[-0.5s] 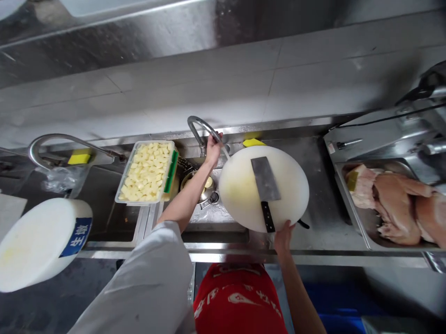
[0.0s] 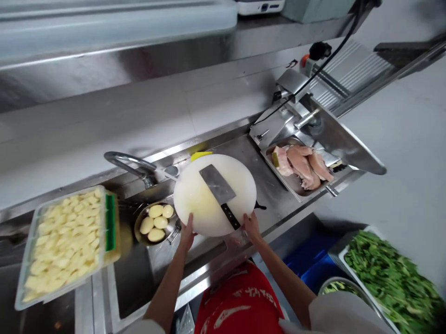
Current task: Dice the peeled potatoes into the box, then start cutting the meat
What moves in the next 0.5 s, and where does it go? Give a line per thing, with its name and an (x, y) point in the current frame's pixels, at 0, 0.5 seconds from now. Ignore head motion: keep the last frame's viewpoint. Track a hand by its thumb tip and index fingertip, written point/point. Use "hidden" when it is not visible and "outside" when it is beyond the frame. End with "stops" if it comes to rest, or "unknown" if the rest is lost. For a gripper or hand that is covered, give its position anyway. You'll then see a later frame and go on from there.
left hand: (190, 213)/(187, 210) (172, 202)/(171, 202)

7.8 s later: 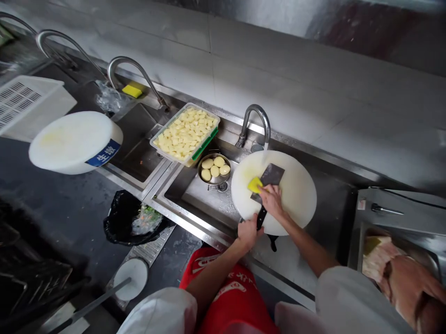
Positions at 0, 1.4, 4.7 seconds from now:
black-handled cleaver: (267, 188) (249, 190) (201, 201)
yellow sponge: (255, 185) (255, 168) (269, 182)
left hand: (262, 228)/(255, 217) (236, 206)/(237, 214) (184, 233)/(181, 242)
right hand: (263, 189)/(259, 183) (257, 176)/(256, 178) (271, 193)/(267, 181)

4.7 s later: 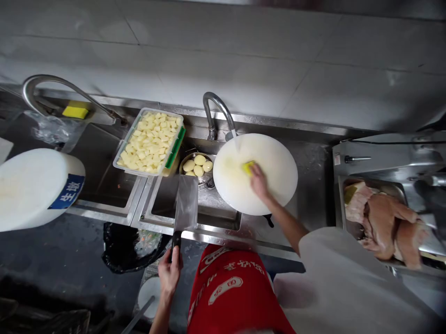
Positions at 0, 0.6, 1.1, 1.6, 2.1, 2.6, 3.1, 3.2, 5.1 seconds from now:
black-handled cleaver: (185, 209) (178, 218) (182, 209) (179, 214) (165, 229) (177, 212) (181, 213) (182, 216) hidden
yellow sponge: (248, 168) (254, 145) (287, 170) (221, 187) (246, 145) (271, 196) (306, 181) stops
left hand: (177, 246)/(179, 254) (172, 260)/(173, 268) (175, 251)/(175, 258) (170, 258)/(169, 264) (159, 275)/(163, 283) (170, 249)/(172, 257) (173, 252)/(173, 251) (174, 255)/(174, 253) (184, 264)/(189, 253)
right hand: (254, 177)/(247, 167) (248, 156)/(249, 144) (281, 177)/(278, 166) (223, 192)/(214, 182) (242, 150)/(242, 141) (276, 198)/(266, 192) (225, 152)/(224, 150) (214, 145)/(215, 143) unknown

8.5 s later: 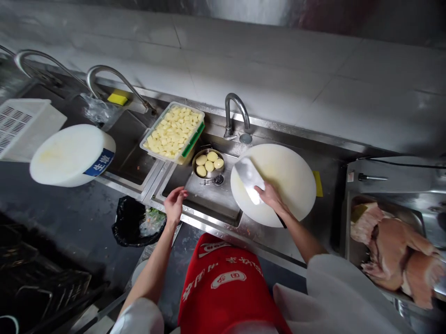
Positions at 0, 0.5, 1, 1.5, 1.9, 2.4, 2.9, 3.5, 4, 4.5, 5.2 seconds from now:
black-handled cleaver: (252, 183) (288, 194) (288, 194) (288, 193) (288, 193) (284, 190) (289, 189) (256, 181) (295, 174) (251, 175) (240, 191)
curved steel faucet: (237, 98) (232, 101) (214, 93) (213, 94) (214, 92) stops
left hand: (186, 191)/(186, 188) (238, 120)/(240, 126) (214, 114)/(212, 110) (226, 141)/(229, 139) (199, 120)/(203, 117) (199, 199)/(203, 200) (179, 211)/(184, 210) (182, 217)/(186, 216) (164, 236)/(168, 234) (166, 238)/(171, 237) (179, 225)/(186, 223)
right hand: (256, 188)/(262, 188) (286, 195)/(291, 203) (287, 195)/(291, 201) (287, 195)/(290, 204) (289, 195)/(292, 202) (281, 193)/(286, 200) (286, 193)/(292, 199) (253, 186)/(260, 187) (293, 175)/(301, 182) (254, 181)/(261, 180) (244, 198)/(252, 198)

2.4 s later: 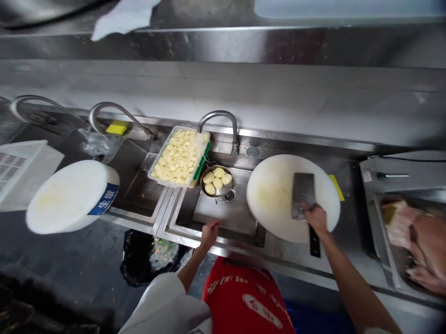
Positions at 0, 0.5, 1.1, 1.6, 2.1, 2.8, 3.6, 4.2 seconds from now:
black-handled cleaver: (305, 200) (310, 199) (274, 195) (312, 181) (267, 190) (260, 209) (253, 208) (242, 203)
curved steel faucet: (220, 113) (220, 113) (220, 113) (220, 113) (220, 113) (220, 113) (220, 113) (229, 122)
left hand: (219, 225)/(223, 224) (200, 243)/(204, 240) (205, 249)/(208, 247) (189, 276)/(192, 272) (192, 278)/(196, 274) (207, 262)/(213, 257) (237, 229)/(235, 210) (224, 138)/(221, 141)
right hand: (302, 204)/(309, 210) (308, 204)/(314, 209) (274, 202)/(280, 201) (310, 183)/(319, 190) (273, 196)/(279, 193) (267, 216)/(273, 214) (260, 209)/(261, 210) (240, 202)/(242, 204)

